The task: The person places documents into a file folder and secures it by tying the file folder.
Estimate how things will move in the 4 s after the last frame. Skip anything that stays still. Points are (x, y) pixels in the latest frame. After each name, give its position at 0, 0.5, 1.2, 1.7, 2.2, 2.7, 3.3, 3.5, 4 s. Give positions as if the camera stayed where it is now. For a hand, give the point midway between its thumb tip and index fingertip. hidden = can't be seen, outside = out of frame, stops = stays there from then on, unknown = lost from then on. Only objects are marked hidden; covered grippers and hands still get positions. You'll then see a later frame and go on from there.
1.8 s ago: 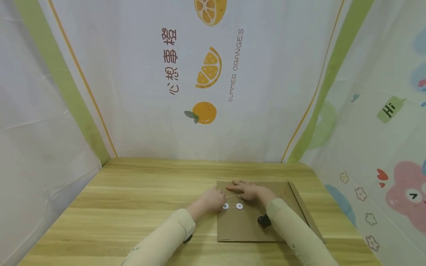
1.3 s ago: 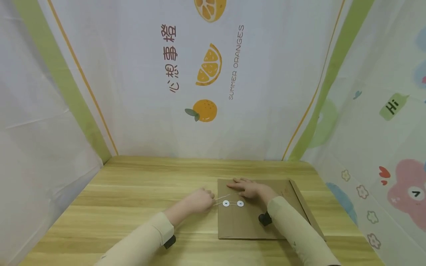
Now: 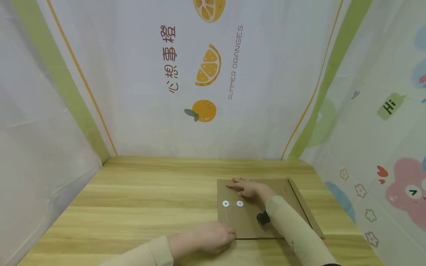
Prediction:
thin white folder string: (227, 216) (229, 222) (229, 222) (229, 221) (230, 220) (238, 218) (246, 212) (247, 209) (247, 202)
left hand: (227, 244) (221, 241) (215, 203) (218, 202) (219, 202) unknown
right hand: (229, 190) (232, 187) (236, 216) (230, 240) (231, 241) (245, 235) (262, 220) (263, 213) (256, 198)

